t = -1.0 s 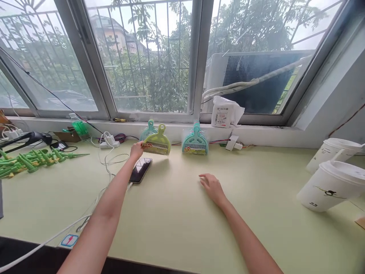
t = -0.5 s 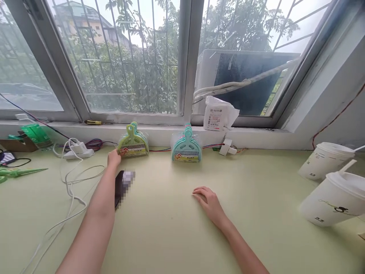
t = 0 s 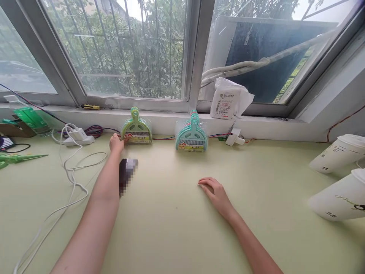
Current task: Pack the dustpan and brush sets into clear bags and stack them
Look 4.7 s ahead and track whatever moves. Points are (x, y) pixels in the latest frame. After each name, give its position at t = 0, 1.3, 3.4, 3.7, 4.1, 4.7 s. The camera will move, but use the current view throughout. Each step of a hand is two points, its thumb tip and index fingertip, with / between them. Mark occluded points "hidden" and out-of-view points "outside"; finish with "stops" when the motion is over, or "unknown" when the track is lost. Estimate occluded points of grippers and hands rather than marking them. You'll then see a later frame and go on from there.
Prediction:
left hand: (126, 138)/(120, 136) (140, 141)/(134, 140) unknown

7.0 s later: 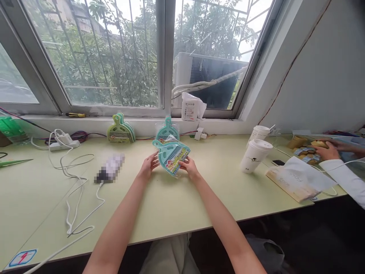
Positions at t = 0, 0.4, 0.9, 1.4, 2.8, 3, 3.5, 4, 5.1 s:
teal dustpan: (173, 156) (179, 153) (175, 158) (168, 160) (167, 168) (168, 170) (185, 170) (185, 168) (173, 157)
teal hand brush with blue bristles: (172, 155) (179, 153) (174, 157) (168, 160) (198, 173) (198, 175) (184, 167) (184, 166) (173, 156)
colourful paper label strip: (177, 161) (183, 157) (179, 160) (209, 164) (207, 162) (207, 162) (207, 162) (207, 162) (213, 163)
clear plastic bag: (166, 154) (139, 146) (138, 150) stops
left hand: (157, 154)/(160, 152) (133, 155)/(136, 153) (164, 156)/(165, 156) (158, 155)/(160, 155) (157, 159)/(156, 163) (159, 162)/(156, 165) (175, 167)/(174, 172) (167, 166)/(174, 164) (168, 158)/(165, 156)
right hand: (177, 162)/(180, 157) (184, 159)/(186, 156) (180, 162)/(181, 159) (199, 154)/(193, 159) (195, 165)/(197, 165) (195, 166)/(197, 166) (181, 166)/(181, 165) (178, 167)/(179, 166) (199, 156)/(200, 152)

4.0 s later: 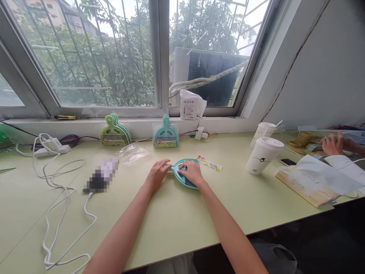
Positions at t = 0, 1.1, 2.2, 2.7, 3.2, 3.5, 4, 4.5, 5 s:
teal dustpan: (186, 173) (170, 160) (174, 161) (167, 158) (171, 162) (174, 162) stops
teal hand brush with blue bristles: (185, 170) (170, 160) (173, 161) (167, 157) (171, 161) stops
colourful paper label strip: (210, 164) (219, 167) (197, 168) (193, 172) (183, 172) (175, 173) (176, 174) (178, 178) (178, 176)
left hand: (166, 171)/(173, 168) (167, 161)/(164, 159) (171, 161)/(170, 157) (167, 162)/(163, 156) (171, 165)/(168, 158) (171, 163)/(171, 158) (173, 171)/(171, 159) stops
right hand: (179, 170)/(180, 170) (201, 158)/(202, 153) (178, 161)/(179, 153) (193, 162)/(200, 155) unknown

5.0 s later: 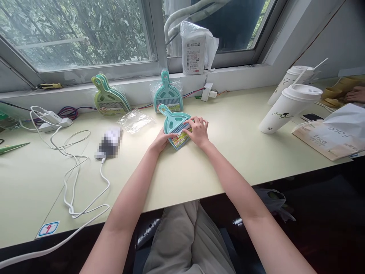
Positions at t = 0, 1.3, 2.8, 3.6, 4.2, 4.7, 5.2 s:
teal dustpan: (177, 128) (177, 126) (180, 130) (177, 126) (176, 120) (176, 120) (181, 114)
teal hand brush with blue bristles: (177, 126) (176, 124) (179, 129) (176, 125) (175, 118) (175, 119) (180, 112)
colourful paper label strip: (182, 138) (182, 130) (186, 133) (181, 129) (181, 125) (180, 127) (187, 122)
clear plastic bag: (136, 121) (140, 137) (141, 132) (157, 116) (159, 105) (164, 106) (170, 102)
left hand: (178, 135)/(176, 124) (150, 131)/(150, 128) (152, 135)/(156, 128) (155, 135)/(167, 122) (153, 120)/(152, 118) (164, 122)/(170, 122) (177, 126)/(183, 123)

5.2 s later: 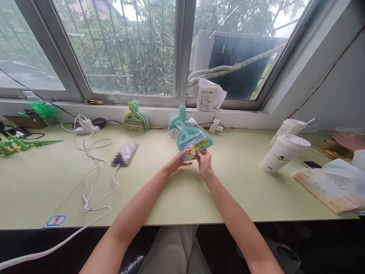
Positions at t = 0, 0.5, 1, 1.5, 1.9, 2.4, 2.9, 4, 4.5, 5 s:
teal dustpan: (193, 140) (195, 139) (191, 140) (191, 143) (194, 138) (193, 141) (184, 141) (189, 142) (132, 116) (132, 123)
teal hand brush with blue bristles: (192, 139) (195, 137) (190, 139) (191, 141) (193, 137) (192, 140) (184, 139) (189, 141) (132, 115) (132, 123)
colourful paper label strip: (196, 148) (198, 145) (194, 149) (193, 150) (197, 145) (195, 148) (186, 146) (189, 150) (133, 125) (131, 131)
clear plastic bag: (186, 130) (189, 130) (188, 132) (188, 135) (193, 135) (192, 140) (184, 140) (189, 142) (133, 115) (133, 123)
left hand: (188, 150)/(193, 148) (192, 153)/(196, 150) (188, 151)/(188, 147) (187, 152)/(187, 146) (191, 152)/(192, 148) (187, 151)/(185, 147) (178, 150)/(180, 146) (179, 148)/(178, 147) (127, 122)/(124, 121) (126, 129)/(123, 129)
right hand: (196, 148)/(198, 147) (198, 147)/(200, 145) (199, 146)/(199, 145) (202, 145)/(202, 144) (199, 148)/(202, 144) (196, 149)/(198, 147) (200, 150)/(199, 144) (198, 151)/(203, 142) (187, 159)/(185, 157) (188, 158)/(184, 156)

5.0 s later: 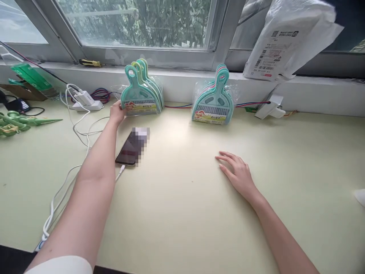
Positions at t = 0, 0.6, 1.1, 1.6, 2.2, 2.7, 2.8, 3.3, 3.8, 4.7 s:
teal dustpan and brush set in clear bag: (213, 104) (213, 104) (213, 104) (213, 104) (227, 116) (194, 120) (181, 122) (178, 129) (179, 134) (209, 156)
left hand: (131, 106)/(128, 106) (136, 103)/(129, 103) (134, 91)/(130, 86) (200, 110)/(192, 105) (208, 122)/(202, 115) (175, 126)/(172, 121) (165, 130)/(161, 124) (168, 135)/(163, 130) (172, 136)/(166, 132) (195, 158)/(189, 144)
right hand: (222, 164)/(215, 159) (221, 164)/(215, 158) (222, 163)/(216, 158) (222, 163)/(215, 158) (222, 163)/(215, 158) (217, 158)/(212, 148) (212, 150)/(208, 137) (205, 123)/(204, 115) (211, 123)/(206, 112) (221, 152)/(214, 154)

